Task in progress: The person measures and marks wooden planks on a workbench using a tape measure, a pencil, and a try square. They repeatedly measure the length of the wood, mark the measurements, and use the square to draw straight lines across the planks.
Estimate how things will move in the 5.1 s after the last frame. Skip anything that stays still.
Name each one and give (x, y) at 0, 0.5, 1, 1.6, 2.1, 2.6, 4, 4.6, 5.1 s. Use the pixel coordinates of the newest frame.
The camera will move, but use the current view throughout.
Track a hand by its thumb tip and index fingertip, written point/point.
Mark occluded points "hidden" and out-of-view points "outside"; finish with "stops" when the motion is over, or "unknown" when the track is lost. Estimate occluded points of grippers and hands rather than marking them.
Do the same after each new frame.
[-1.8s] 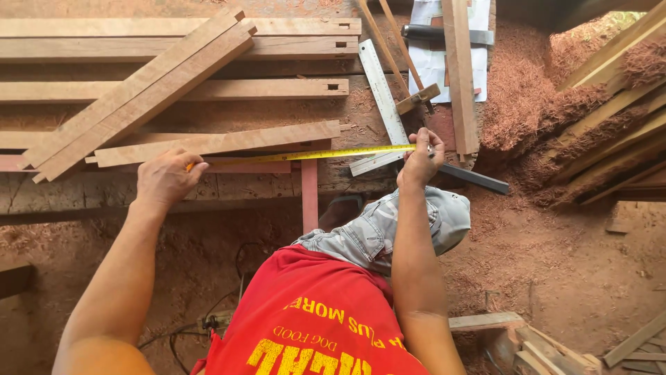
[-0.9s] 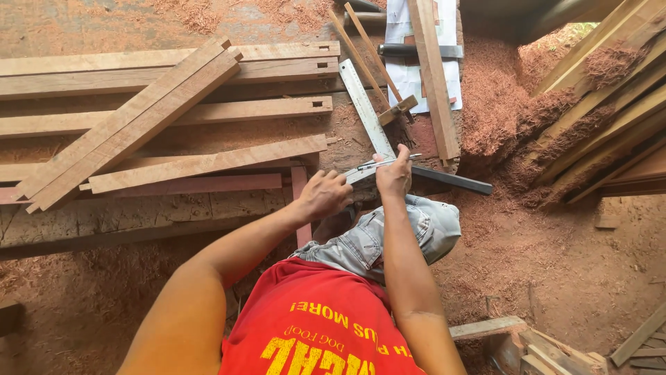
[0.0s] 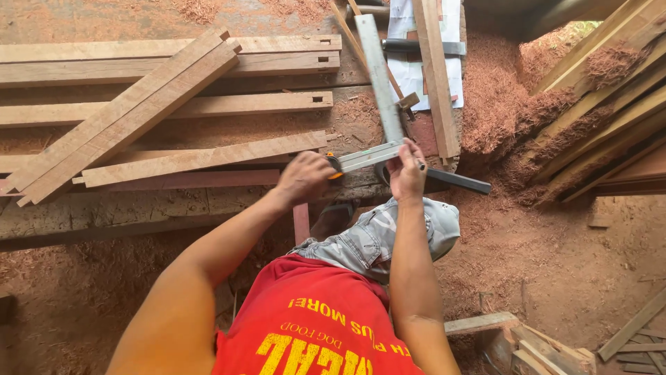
silver marking pen: (417, 161) (340, 164) (340, 161) (340, 161) (369, 159) (361, 157) (395, 140) (406, 148) (407, 150)
metal try square: (382, 94) (315, 107) (321, 99) (320, 99) (320, 99) (318, 97) (358, 99) (370, 112) (371, 114)
short wooden plank with tenons: (204, 159) (204, 159) (204, 159) (204, 159) (204, 159) (204, 159) (212, 154) (72, 97) (186, 175)
left hand: (330, 182)/(332, 172) (319, 184)/(324, 135) (312, 169)/(329, 141) (312, 169)/(329, 141) (310, 167)/(329, 141) (309, 168)/(327, 141) (187, 139)/(175, 178) (59, 100)/outside (251, 170)/(236, 147)
right hand: (411, 145)/(412, 140) (334, 158)/(337, 152) (333, 155)/(332, 149) (333, 155)/(331, 149) (354, 143)/(354, 140) (346, 142)/(348, 139) (379, 140)/(375, 137) (389, 148)/(385, 145) (392, 150)/(387, 146)

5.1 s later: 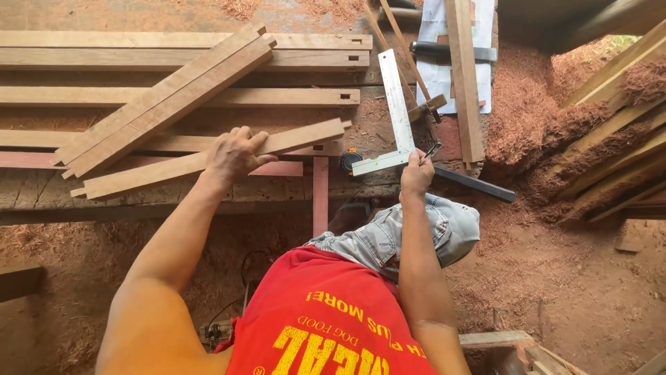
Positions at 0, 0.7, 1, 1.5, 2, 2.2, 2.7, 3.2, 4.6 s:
orange and black tape measure: (351, 162) (351, 162) (351, 162) (351, 162) (351, 162) (351, 168) (353, 181) (352, 176) (178, 161)
silver marking pen: (431, 152) (434, 150) (442, 155) (442, 156) (442, 158) (441, 155) (447, 159) (428, 155) (445, 149)
metal try square: (398, 112) (400, 108) (411, 106) (410, 107) (408, 110) (401, 107) (408, 112) (393, 116) (393, 116)
left hand: (275, 160)/(263, 135) (305, 157)/(296, 131) (383, 301)/(387, 301) (374, 358)/(373, 359) (363, 189)/(368, 180) (359, 169)/(368, 150) (343, 192)/(352, 174) (352, 192)/(360, 165) (193, 160)/(187, 155)
right hand: (416, 150)/(411, 146) (419, 149)/(415, 145) (427, 150)/(421, 146) (427, 154)/(422, 150) (434, 151)/(428, 151) (431, 151)/(425, 152) (437, 152)/(428, 152) (413, 157)/(412, 155) (420, 147)/(433, 141)

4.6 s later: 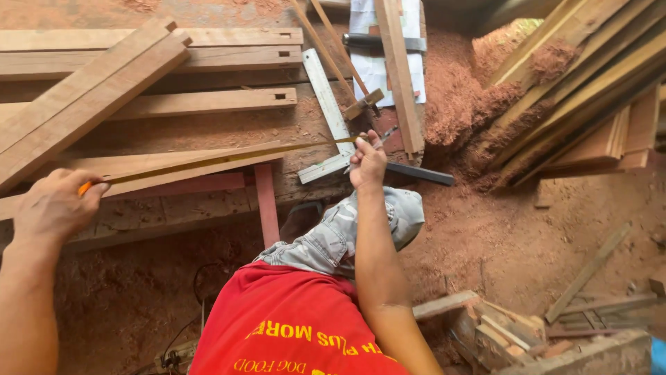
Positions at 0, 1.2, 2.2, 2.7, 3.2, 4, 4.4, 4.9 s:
orange and black tape measure: (83, 190) (119, 188) (123, 186) stops
silver marking pen: (383, 136) (320, 138) (316, 140) (317, 140) (342, 152) (323, 161) stops
left hand: (104, 185)/(95, 180) (134, 184)/(127, 184) (140, 183)/(128, 185) stops
right hand: (359, 137)/(371, 129) (302, 144)/(308, 147) (303, 142)/(305, 146) (303, 142)/(306, 147) (339, 135)/(325, 154) (297, 151)/(294, 147) stops

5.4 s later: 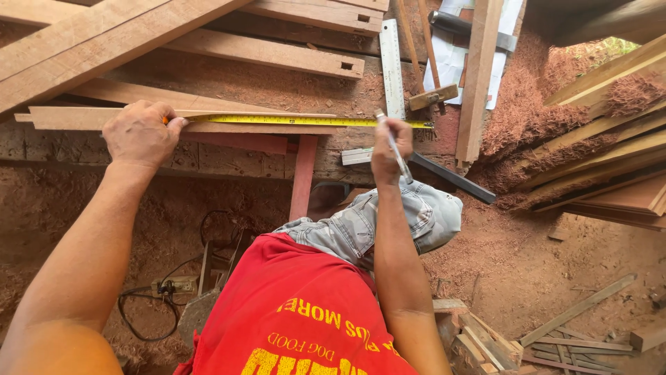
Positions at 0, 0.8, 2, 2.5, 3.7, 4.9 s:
orange and black tape measure: (164, 121) (229, 112) (366, 127) stops
silver marking pen: (393, 146) (418, 154) (390, 147) (383, 154) (342, 149) (366, 161)
metal try square: (393, 85) (393, 85) (394, 99) (371, 80) (338, 73) (342, 74)
left hand: (184, 121)/(172, 123) (255, 121)/(244, 87) (314, 131)/(307, 110) (314, 129)/(309, 119) (319, 159)/(338, 128) (322, 145)/(339, 123)
right hand: (377, 123)/(379, 121) (410, 130)/(411, 130) (393, 149)/(405, 139) (378, 147)/(383, 133) (339, 148)/(338, 136) (359, 146)/(360, 141)

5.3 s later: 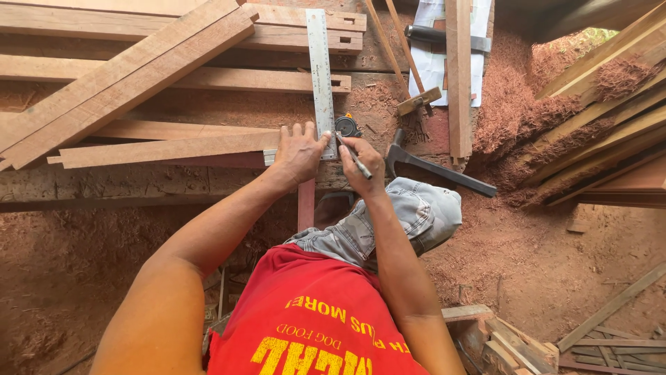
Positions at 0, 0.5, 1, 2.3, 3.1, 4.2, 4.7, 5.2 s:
silver marking pen: (356, 159) (340, 144) (400, 140) (455, 127) hidden (389, 130) (377, 132) (378, 135)
metal try square: (323, 87) (324, 84) (380, 91) (366, 110) (366, 110) (365, 93) stops
short wooden plank with tenons: (193, 147) (193, 147) (192, 140) (152, 104) (152, 104) (152, 104) (152, 104) (154, 85)
short wooden plank with tenons: (459, 73) (459, 73) (459, 73) (474, 41) (466, 56) (214, 153) (223, 125) (235, 128)
pair of short tenoned wooden planks: (123, 81) (123, 81) (123, 81) (123, 81) (123, 81) (123, 81) (123, 81) (123, 64)
left hand: (313, 157)/(327, 132) (314, 156)/(328, 132) (199, 143)/(202, 121) (291, 118)/(279, 94) (285, 117)/(274, 94) (233, 161)/(230, 131) (223, 135)/(228, 109) (159, 112)/(107, 33)
right hand: (345, 146)/(344, 139) (328, 149)/(327, 151) (383, 140)/(380, 137) (451, 126)/(449, 125) (451, 115)/(451, 122) (369, 129)/(379, 127) (356, 140)/(367, 136) (359, 140)/(367, 139)

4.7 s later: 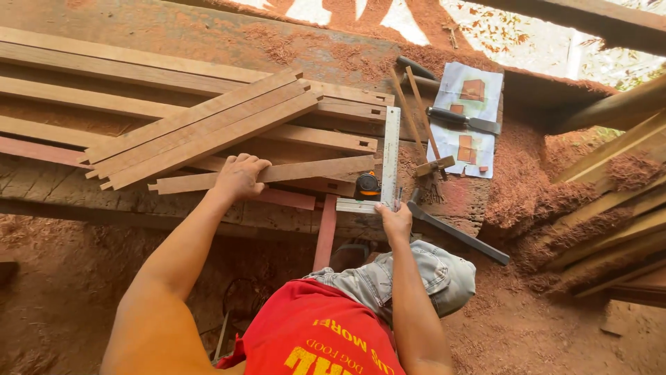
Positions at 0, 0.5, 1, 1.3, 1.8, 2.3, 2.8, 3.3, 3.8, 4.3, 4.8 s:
orange and black tape measure: (367, 186) (367, 186) (367, 186) (367, 186) (367, 186) (367, 186) (367, 186) (367, 186) (401, 169) (354, 193) (195, 165)
silver marking pen: (399, 199) (398, 201) (408, 206) (414, 209) (404, 207) (381, 198) (364, 193) (414, 202) (422, 209) (385, 220) (419, 215)
metal try square: (390, 165) (392, 165) (394, 172) (402, 173) (401, 163) (392, 161) stops
short wooden plank with tenons: (213, 141) (219, 137) (211, 130) (207, 118) stops
short wooden plank with tenons: (264, 174) (273, 178) (273, 178) (273, 178) (265, 171) (265, 173) (254, 167) (243, 170) stops
pair of short tenoned wooden planks: (197, 123) (201, 119) (191, 112) (191, 101) stops
left hand: (260, 184)/(269, 163) (212, 158)/(190, 96) (196, 153)/(179, 95) (275, 171)/(263, 134) (278, 178)/(297, 166) (277, 187)/(272, 155) (261, 179)/(251, 160) (358, 175)/(355, 166) (401, 180)/(394, 171) (362, 216)/(339, 188) (209, 175)/(202, 165)
right hand: (377, 203)/(388, 201) (381, 204)/(388, 204) (380, 210)/(392, 208) (395, 208)/(398, 202) (397, 206)/(411, 198) (371, 201)/(385, 178) (360, 203)/(364, 180) (401, 201)/(403, 196) (411, 206)/(413, 200) (378, 206)/(375, 203) (432, 201)/(425, 204)

